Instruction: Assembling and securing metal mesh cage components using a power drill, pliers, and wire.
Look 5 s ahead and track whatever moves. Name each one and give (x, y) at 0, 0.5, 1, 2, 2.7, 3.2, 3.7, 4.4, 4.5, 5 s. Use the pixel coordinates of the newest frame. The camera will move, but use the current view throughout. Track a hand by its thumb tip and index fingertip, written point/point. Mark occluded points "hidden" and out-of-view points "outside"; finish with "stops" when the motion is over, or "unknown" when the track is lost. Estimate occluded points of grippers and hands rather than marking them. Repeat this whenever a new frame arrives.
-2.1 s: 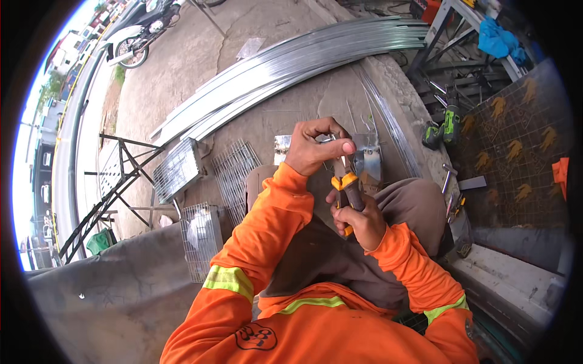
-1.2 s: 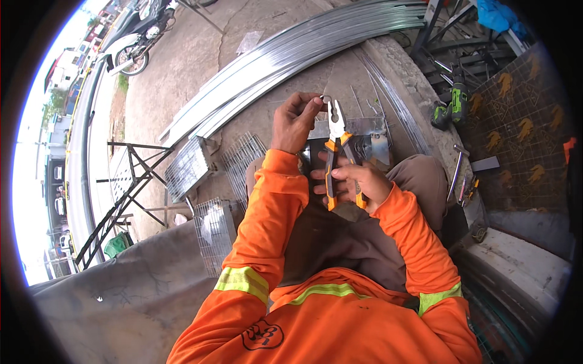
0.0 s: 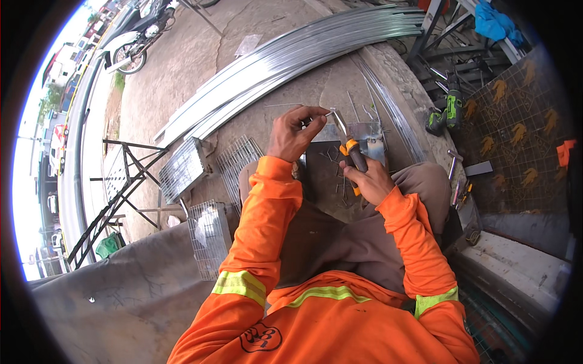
yellow and black pliers: (350, 148) (354, 150) (353, 149) (345, 163) (342, 163) (346, 147) (355, 149) (357, 153) (358, 153) (357, 142)
bent wire hook: (324, 114) (328, 118) (324, 119) (322, 130) (320, 126) (318, 110) (325, 103) (263, 94) (259, 94) (306, 104)
left hand: (323, 120)/(325, 112) (329, 124)/(330, 116) (324, 125)/(326, 118) (350, 144)/(332, 131) (349, 131)/(328, 130) (319, 113)/(318, 109) (315, 113)/(320, 113) (259, 101)/(270, 96) (256, 103)/(267, 96) (303, 118)/(309, 122)
right hand: (347, 169)/(345, 167) (352, 167)/(348, 166) (348, 166)/(348, 162) (345, 186)/(343, 180) (342, 193)/(334, 184) (347, 167)/(330, 165) (352, 170)/(344, 161) (355, 166)/(350, 161) (356, 167)/(351, 162) (349, 160)/(352, 157)

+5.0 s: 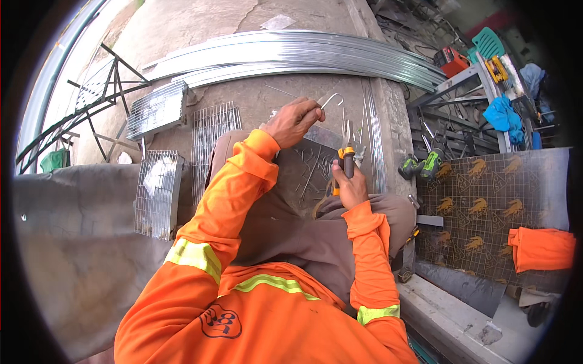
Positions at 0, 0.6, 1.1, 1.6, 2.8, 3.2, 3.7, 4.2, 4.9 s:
yellow and black pliers: (347, 155) (349, 158) (349, 158) (347, 158) (342, 167) (340, 162) (339, 159) stops
bent wire hook: (327, 102) (337, 118) (336, 120) (332, 120) (330, 126) (333, 125) (317, 128) (322, 123) (313, 108)
left hand: (320, 112)/(319, 118) (326, 125)/(323, 129) (326, 125)/(323, 130) (331, 127)/(336, 127) (346, 151)/(333, 137) (347, 143)/(340, 131) (323, 110)/(327, 110) (324, 108)/(324, 104) (313, 101)/(313, 104)
right hand: (335, 167)/(336, 166) (338, 169)/(341, 165) (339, 168)/(344, 165) (342, 171)/(349, 157) (333, 174)/(335, 178) (330, 171)/(331, 172) stops

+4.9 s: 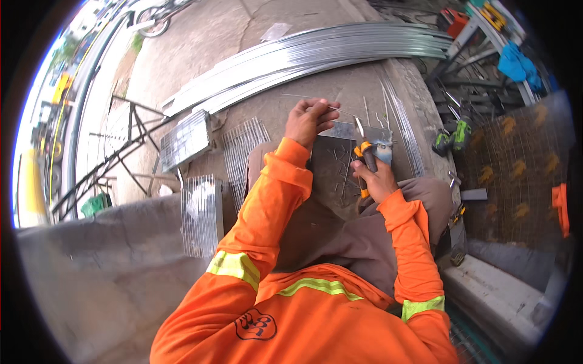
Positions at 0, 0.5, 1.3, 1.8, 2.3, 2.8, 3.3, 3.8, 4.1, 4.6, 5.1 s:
yellow and black pliers: (363, 150) (448, 152) hidden hidden hidden hidden hidden hidden hidden hidden hidden
bent wire hook: (326, 106) hidden hidden hidden hidden hidden hidden hidden hidden hidden (461, 162)
shiny sheet metal tray: (346, 133) (346, 133) (346, 133) (346, 133) (346, 133) (338, 133) (330, 113) (333, 128) (344, 131) stops
left hand: (324, 100)/(325, 103) (367, 112)/(365, 109) (375, 104)/(376, 103) (272, 102)/(274, 100) (302, 115)/(300, 112) (310, 54)/(311, 67) (363, 80)/(365, 77) (357, 92)/(359, 91) (329, 84)/(333, 82) (366, 178)/(366, 172) (243, 119)/(249, 121)
right hand: (357, 163)/(359, 162) (455, 145)/(436, 137) (427, 262)/(434, 261) (450, 248)/(455, 242) (450, 194)/(450, 184) (350, 142)/(352, 119) (350, 121)/(352, 116) (342, 165)/(338, 155) (354, 180)/(353, 172) (365, 178)/(368, 167) (458, 162)/(459, 160)

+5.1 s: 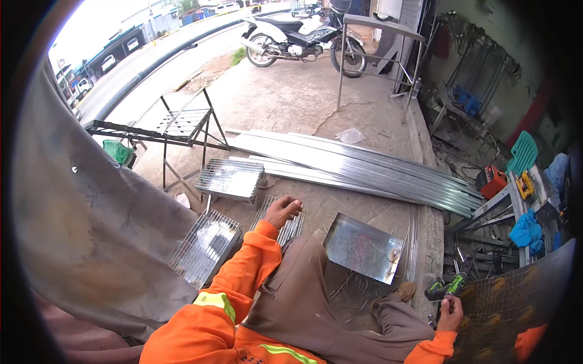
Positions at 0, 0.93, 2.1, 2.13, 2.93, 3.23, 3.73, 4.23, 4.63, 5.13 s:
bent wire hook: (448, 301) (454, 307) (455, 317) (455, 318) (442, 310) stops
wire mesh grill panel: (278, 225) (278, 225) (274, 230) (276, 229) (348, 182) (388, 230) (391, 240) (380, 240) (375, 242) (363, 245)
left hand: (298, 201)/(300, 204) (267, 280)/(264, 289) (281, 251)/(286, 256) (283, 247)/(288, 252) (324, 173)/(327, 181) (364, 210)/(368, 216) (377, 230)/(379, 238) (360, 230)/(359, 235) (353, 232)/(355, 232) (328, 230)/(325, 231)
right hand: (445, 301)/(446, 299) (463, 306)/(463, 305) (462, 316)/(462, 316) (462, 316)/(462, 316) (445, 308)/(445, 305) stops

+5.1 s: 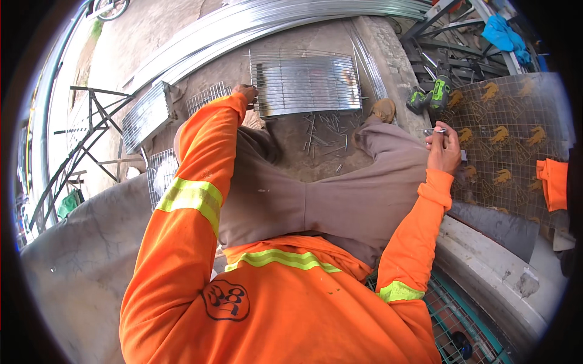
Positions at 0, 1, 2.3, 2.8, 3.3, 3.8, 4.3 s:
bent wire hook: (434, 131) (369, 116) hidden hidden hidden hidden hidden
wire mesh grill panel: (305, 82) (296, 85) (292, 82) (294, 82) (298, 83) stops
left hand: (256, 89)/(256, 92) (286, 42)/(286, 40) (388, 115)/(387, 116) (386, 117)/(385, 118) (382, 120)/(386, 117) (379, 126)/(386, 120) (382, 118)/(387, 114)
right hand: (437, 126)/(435, 122) (370, 106)/(367, 98) (304, 119)/(301, 102) (303, 117)/(299, 100) (313, 107)/(315, 94) (305, 109)/(312, 97) (312, 107)/(315, 97)

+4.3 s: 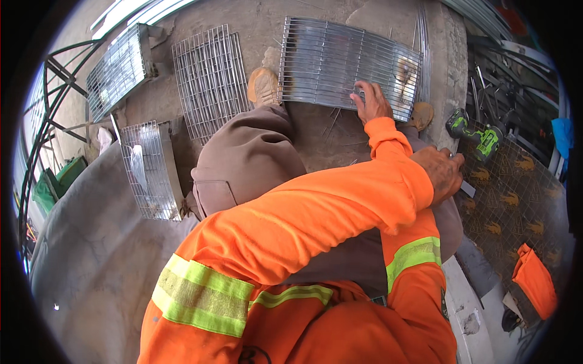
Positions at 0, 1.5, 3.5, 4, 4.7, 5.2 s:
wire mesh grill panel: (350, 66) (350, 69) (346, 82) (346, 82) (346, 82) (350, 74)
left hand: (443, 189)/(447, 180) (427, 191)/(434, 183) (441, 164)/(444, 149) unknown
right hand: (353, 96)/(360, 84) (360, 105)/(355, 87) (347, 103)/(352, 97) (354, 138)/(354, 134) (381, 117)/(382, 118) (398, 97)/(399, 100)

